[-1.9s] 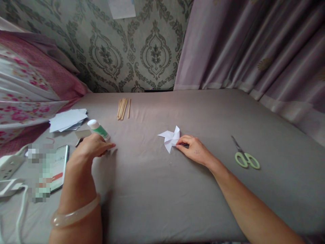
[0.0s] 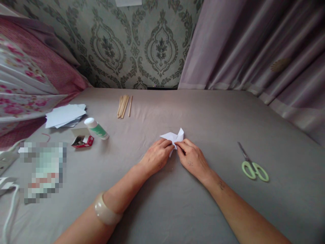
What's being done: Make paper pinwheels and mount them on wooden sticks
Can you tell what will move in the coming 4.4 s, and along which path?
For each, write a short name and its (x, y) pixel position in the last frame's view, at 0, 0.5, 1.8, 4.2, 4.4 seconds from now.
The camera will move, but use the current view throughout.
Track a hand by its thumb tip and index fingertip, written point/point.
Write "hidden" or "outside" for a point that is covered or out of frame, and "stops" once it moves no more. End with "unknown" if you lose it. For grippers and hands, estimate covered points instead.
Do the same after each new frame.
left hand: (171, 152)/(176, 149) (170, 151)/(176, 149) (170, 152)/(176, 149) (74, 147)/(78, 144) (76, 146)/(81, 143)

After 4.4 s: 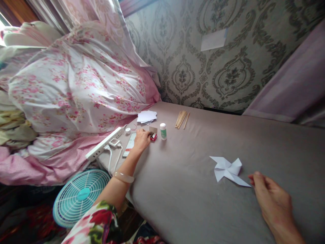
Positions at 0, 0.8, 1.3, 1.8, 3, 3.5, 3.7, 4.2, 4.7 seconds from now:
small metal thumbtack: hidden hidden hidden hidden (228, 174) (225, 174) (229, 175) (253, 171) (252, 170)
left hand: (149, 135)/(151, 135) (150, 135)/(151, 135) (151, 136)/(153, 135) (151, 132)/(151, 132) (232, 178)/(228, 176) (230, 177)/(225, 173) (231, 176)/(228, 172) (227, 158)/(225, 154) (229, 167)/(228, 165)
right hand: (254, 174)/(249, 179) (252, 173)/(246, 178) (252, 173)/(247, 179) (251, 173)/(246, 179) (232, 172)/(229, 173) (227, 176)/(223, 174) (230, 176)/(227, 175) (255, 171)/(254, 172) (255, 171)/(249, 169)

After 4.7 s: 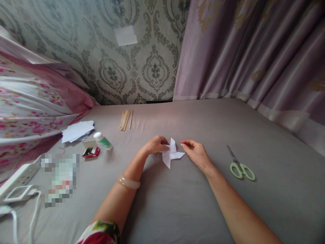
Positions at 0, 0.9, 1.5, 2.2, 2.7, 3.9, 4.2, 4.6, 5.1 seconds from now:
white paper pinwheel: (171, 152) (168, 143) (170, 143) (170, 142) (170, 142) (172, 143) (172, 142) (174, 144) (174, 146)
small metal thumbtack: (181, 144) (170, 146) (172, 146) (172, 146) (172, 147) hidden hidden hidden hidden
right hand: (182, 144)/(180, 144) (174, 147)/(172, 148) (174, 148)/(173, 148) (174, 147)/(173, 147) (174, 147)/(173, 148) (174, 148)/(175, 149) (174, 147)/(181, 142) (173, 147)/(173, 145) (173, 148)/(172, 146)

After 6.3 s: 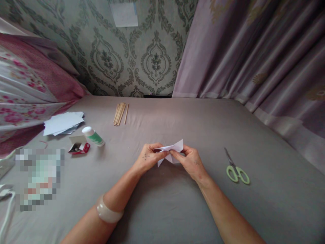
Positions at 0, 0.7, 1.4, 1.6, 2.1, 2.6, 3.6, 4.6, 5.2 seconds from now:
white paper pinwheel: (171, 150) (170, 151) (171, 146) (170, 146) (169, 146) (164, 141) (168, 142) (172, 148) (175, 147)
small metal thumbtack: hidden hidden (172, 147) (171, 147) (168, 144) (164, 142) (169, 144) (172, 150) hidden
left hand: (171, 153)/(169, 154) (171, 153)/(170, 154) (172, 150)/(169, 147) (171, 149)/(169, 149) (171, 149)/(171, 150) (164, 142)/(165, 142) (170, 147)/(170, 144) (174, 153)/(175, 150) (159, 156)/(167, 145)
right hand: (171, 151)/(169, 149) (170, 151)/(168, 149) (173, 147)/(171, 146) (173, 147)/(172, 146) (171, 149)/(170, 147) (186, 139)/(175, 139) (173, 147)/(173, 148) (174, 150)/(173, 147) (176, 148)/(175, 146)

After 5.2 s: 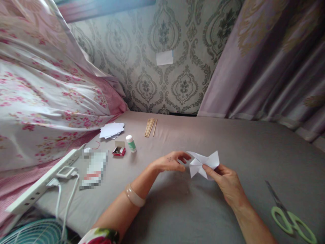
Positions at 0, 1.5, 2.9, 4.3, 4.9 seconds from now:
white paper pinwheel: (202, 165) (201, 165) (212, 158) (210, 146) (208, 146)
thin wooden stick: (155, 127) (155, 159) (181, 159) (205, 133) (204, 135)
left hand: (185, 170)/(193, 161) (152, 177)/(151, 182) (191, 142)/(188, 144) (201, 136)/(206, 135) (200, 137)/(205, 136)
right hand: (203, 166)/(202, 163) (202, 166)/(202, 165) (215, 161)/(213, 156) (218, 143)/(217, 142) (215, 143)/(216, 142)

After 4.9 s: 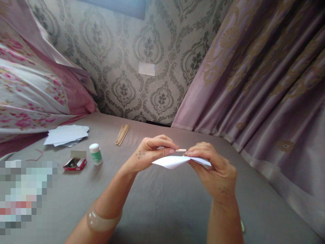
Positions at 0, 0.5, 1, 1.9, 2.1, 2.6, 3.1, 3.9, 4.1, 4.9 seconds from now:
white paper pinwheel: (182, 161) (182, 161) (182, 160) (174, 147) (174, 148) (175, 149) (174, 149) (181, 145) (182, 144) (173, 136)
thin wooden stick: (179, 150) (179, 151) (180, 152) hidden hidden hidden hidden (165, 161) (167, 162) (163, 158)
small metal thumbtack: hidden hidden hidden hidden hidden hidden hidden hidden (183, 145) (173, 136)
left hand: (175, 153)/(179, 151) (175, 153)/(180, 152) (174, 153)/(179, 152) (169, 153)/(175, 149) (176, 152)/(177, 148) (177, 152)/(176, 150) (175, 152)/(175, 151) (161, 171)/(161, 171) (164, 173)/(163, 174) (164, 169)/(163, 170)
right hand: (188, 158)/(188, 158) (187, 158)/(187, 158) (188, 157)/(188, 158) (175, 148)/(174, 147) (175, 149)/(175, 148) (175, 149)/(175, 150) (174, 150)/(174, 149) (182, 145)/(180, 146) (186, 142)/(182, 143) (181, 152)/(174, 145)

